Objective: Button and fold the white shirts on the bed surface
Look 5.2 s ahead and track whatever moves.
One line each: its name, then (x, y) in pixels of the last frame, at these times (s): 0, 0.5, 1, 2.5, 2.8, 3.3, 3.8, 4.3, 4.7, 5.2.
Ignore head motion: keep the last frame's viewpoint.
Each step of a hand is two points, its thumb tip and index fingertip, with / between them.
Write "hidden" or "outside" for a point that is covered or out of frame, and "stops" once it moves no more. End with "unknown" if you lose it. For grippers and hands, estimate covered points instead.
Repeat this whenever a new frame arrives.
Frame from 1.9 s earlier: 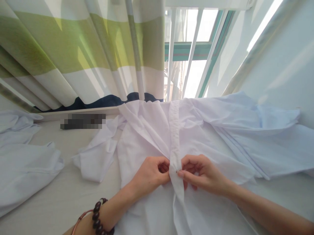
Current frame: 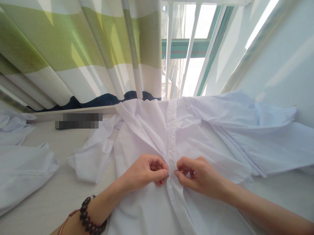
left hand: (170, 173)/(167, 175) (171, 174)/(168, 175) (171, 172)/(169, 175) (171, 171)/(169, 175) (170, 171)/(166, 174) (171, 173)/(168, 174) (172, 173)/(168, 174) (169, 174)/(166, 177) (169, 175)/(170, 177) (168, 173)/(166, 182)
right hand: (176, 173)/(179, 177) (175, 175)/(177, 178) (176, 174)/(172, 179) (172, 176)/(171, 181) (172, 174)/(173, 179) (172, 175)/(171, 179) (172, 175)/(171, 179) (172, 175)/(173, 179) (174, 176)/(180, 185) (174, 176)/(182, 184)

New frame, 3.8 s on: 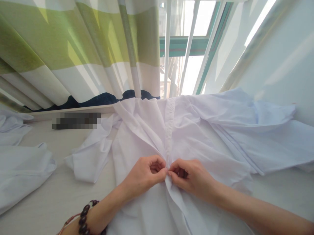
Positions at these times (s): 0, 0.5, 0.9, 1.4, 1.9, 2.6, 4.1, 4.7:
white button-up shirt: (170, 159) (169, 160) (170, 160) (169, 158) (169, 158) (170, 160) (170, 166) (168, 166)
left hand: (170, 172)/(166, 173) (168, 173)/(164, 176) (167, 174)/(168, 176) (166, 172)/(164, 181) (167, 170)/(161, 178) (171, 187)/(165, 192) (153, 151)/(149, 152) (156, 155)/(153, 147)
right hand: (170, 175)/(170, 178) (170, 174)/(171, 178) (173, 175)/(178, 184) (173, 175)/(180, 183) (171, 174)/(176, 181) (171, 155)/(176, 164) (163, 137)/(180, 153) (163, 140)/(172, 149)

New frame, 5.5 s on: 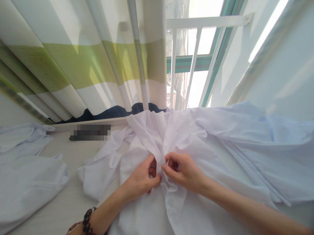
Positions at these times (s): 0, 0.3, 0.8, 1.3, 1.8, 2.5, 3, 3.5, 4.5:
left hand: (163, 176)/(162, 167) (158, 165)/(162, 173) (160, 161)/(163, 166) (163, 163)/(159, 167) (165, 176)/(160, 175) (163, 170)/(160, 171) (164, 172)/(159, 174) (164, 177)/(159, 175) (164, 172)/(159, 173)
right hand: (164, 166)/(168, 169) (164, 170)/(168, 173) (165, 176)/(169, 179) (165, 177)/(173, 179) (164, 176)/(170, 177) (165, 173)/(169, 178) (165, 174)/(170, 178) (165, 175)/(168, 178) (172, 167)/(165, 172)

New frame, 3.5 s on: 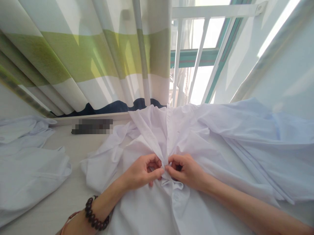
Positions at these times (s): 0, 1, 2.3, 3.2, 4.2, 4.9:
left hand: (166, 172)/(161, 170) (166, 167)/(160, 168) (165, 167)/(161, 170) (165, 169)/(160, 172) (161, 163)/(164, 165) (164, 164)/(163, 167)
right hand: (166, 170)/(170, 173) (173, 163)/(166, 167) (167, 170)/(168, 174) (167, 171)/(168, 173) (168, 166)/(169, 169) (167, 168)/(169, 172)

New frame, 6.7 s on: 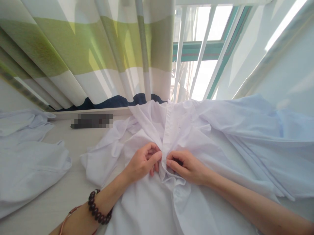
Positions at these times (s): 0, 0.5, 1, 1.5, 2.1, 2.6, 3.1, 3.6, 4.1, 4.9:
white button-up shirt: (172, 176) (169, 173) (169, 174) (169, 173) stops
left hand: (163, 152)/(159, 154) (159, 145)/(157, 149) (158, 151)/(159, 157) (155, 150)/(158, 156) (163, 148)/(160, 157) (163, 150)/(159, 147) (163, 160)/(161, 151) (164, 158)/(161, 152) (163, 154)/(158, 155) (162, 152)/(157, 158)
right hand: (167, 163)/(172, 170) (178, 194)/(182, 202) (167, 138)/(171, 144) (169, 149)/(175, 154) (164, 154)/(171, 159) (165, 155)/(171, 160) (163, 156)/(171, 159) (165, 152)/(173, 158) (164, 154)/(172, 159) (162, 158)/(172, 162)

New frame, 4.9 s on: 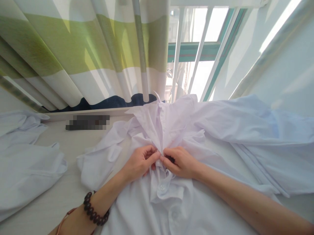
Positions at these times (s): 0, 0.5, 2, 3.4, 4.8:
right hand: (162, 159)/(172, 163) (162, 157)/(171, 162) (163, 159)/(166, 160) (163, 154)/(166, 158) (165, 151)/(162, 154)

